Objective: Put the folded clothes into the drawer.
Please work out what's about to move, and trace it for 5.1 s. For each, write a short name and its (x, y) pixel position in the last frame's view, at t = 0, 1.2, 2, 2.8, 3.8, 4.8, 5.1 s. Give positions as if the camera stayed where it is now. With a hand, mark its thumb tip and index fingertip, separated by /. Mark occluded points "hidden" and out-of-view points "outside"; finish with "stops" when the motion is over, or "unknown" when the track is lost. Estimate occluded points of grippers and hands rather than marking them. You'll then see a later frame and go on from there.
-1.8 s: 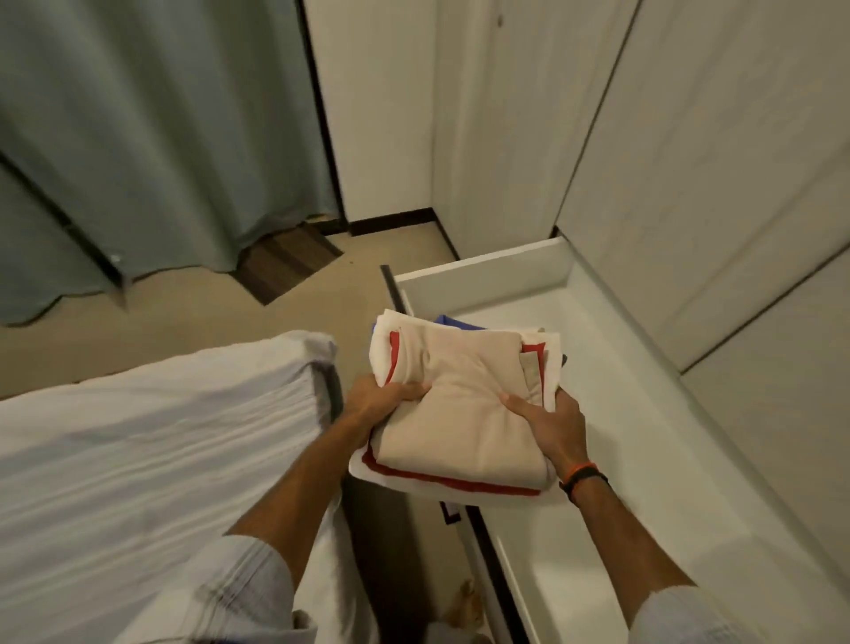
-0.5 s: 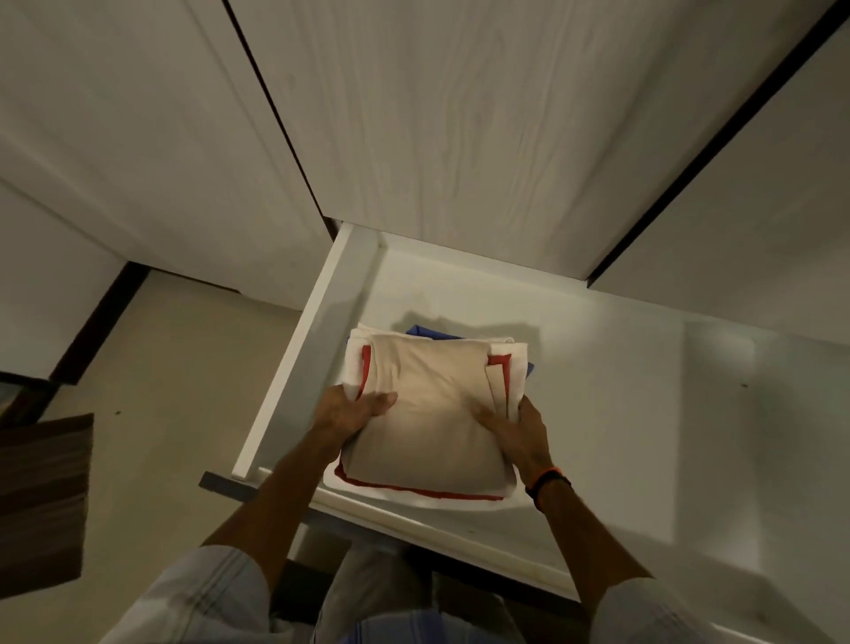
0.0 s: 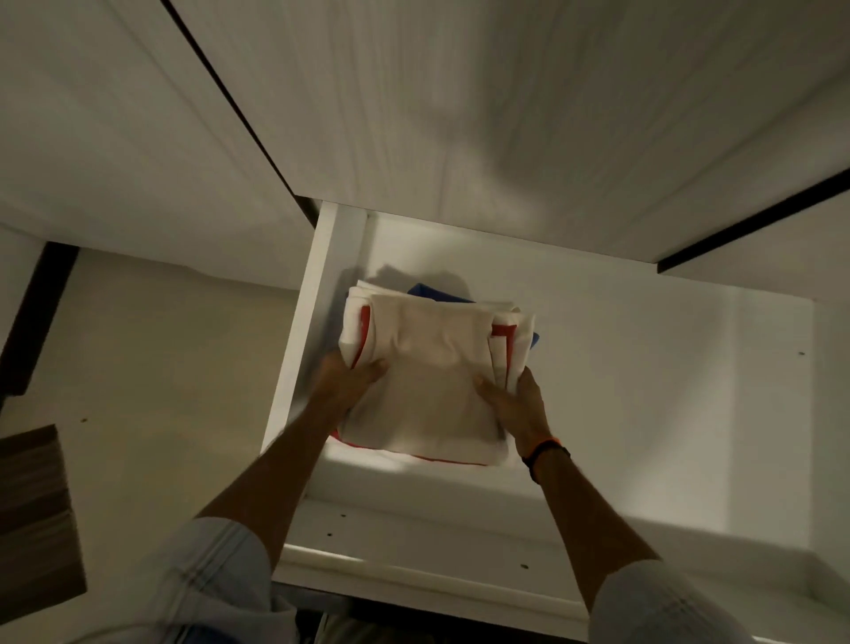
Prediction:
left hand: (386, 362)/(361, 352) (459, 473)/(402, 451) outside outside outside outside outside
right hand: (472, 378)/(493, 365) (531, 457)/(532, 422) outside/(656, 611) outside outside outside outside

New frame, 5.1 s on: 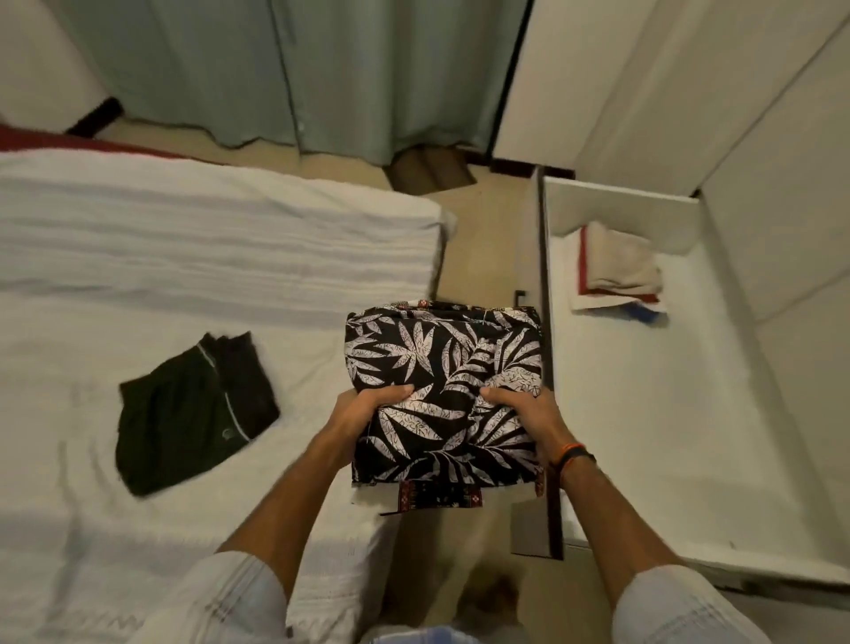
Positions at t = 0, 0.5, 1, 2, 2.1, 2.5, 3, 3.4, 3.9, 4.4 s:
stack of folded black-and-white leaf-print clothes: (444, 398) (629, 404) (664, 401) (607, 372) (605, 373) (605, 372) (610, 356) stops
left hand: (415, 398)/(403, 394) (639, 390)/(585, 380) (681, 378)/(641, 374) (614, 350)/(584, 332) (613, 350)/(584, 333) (616, 354)/(584, 336) (627, 358)/(587, 342) (564, 395)/(524, 377) (382, 471)/(345, 467) (259, 476)/(234, 482)
right hand: (480, 396)/(489, 382) (698, 402)/(695, 395) (733, 392)/(728, 390) (666, 358)/(682, 345) (662, 359)/(674, 347) (662, 370)/(676, 352) (666, 368)/(667, 355) (621, 394)/(614, 381) (458, 418)/(455, 400) (339, 415)/(340, 399)

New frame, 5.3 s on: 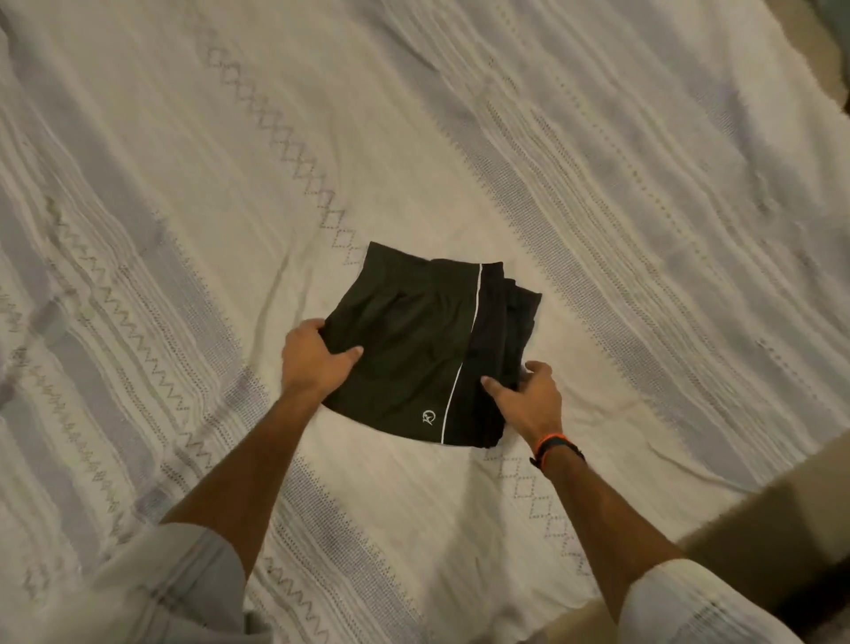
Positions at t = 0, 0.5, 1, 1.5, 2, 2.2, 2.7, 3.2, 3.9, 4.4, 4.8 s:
folded dark green shorts with white stripe: (425, 348) (429, 354) (445, 404) (539, 550) outside outside outside outside outside outside outside
left hand: (365, 349)/(323, 328) (384, 332)/(366, 330) (384, 399)/(379, 377) outside/(487, 573) outside outside outside outside outside outside outside
right hand: (484, 379)/(524, 367) (462, 353)/(484, 349) (503, 426)/(514, 402) outside outside outside outside outside outside outside outside

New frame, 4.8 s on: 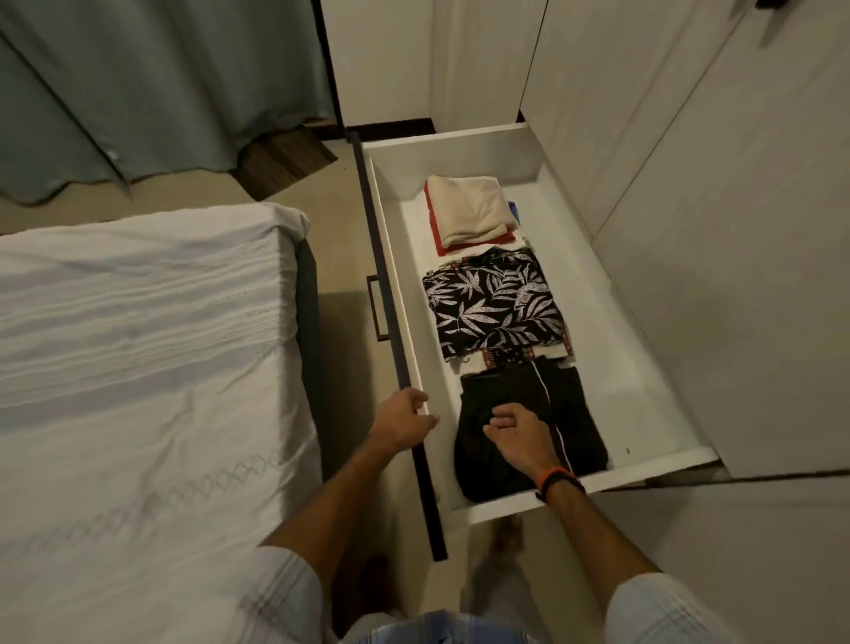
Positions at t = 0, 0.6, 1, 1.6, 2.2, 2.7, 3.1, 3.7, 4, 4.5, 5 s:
white wardrobe drawer with black handle: (511, 305) (511, 305) (491, 295) (483, 283) (480, 264) (479, 267) (490, 267) (529, 267) (541, 271) (563, 271) (572, 273)
left hand: (438, 415)/(426, 393) (407, 352)/(412, 329) (399, 320)/(400, 311) (387, 300)/(394, 299) (373, 253)/(381, 255) (353, 260)/(389, 245) (369, 257)/(406, 243) (435, 244)/(470, 231) (486, 224)/(485, 187) (549, 214)/(549, 214) (564, 217)/(571, 215)
right hand: (487, 429)/(494, 413) (444, 387)/(454, 378) (412, 347)/(412, 364) (401, 335)/(412, 361) (389, 290)/(397, 320) (361, 294)/(401, 304) (375, 300)/(425, 298) (436, 283)/(496, 280) (481, 278)/(537, 274) (559, 264)/(568, 273) (576, 266)/(596, 270)

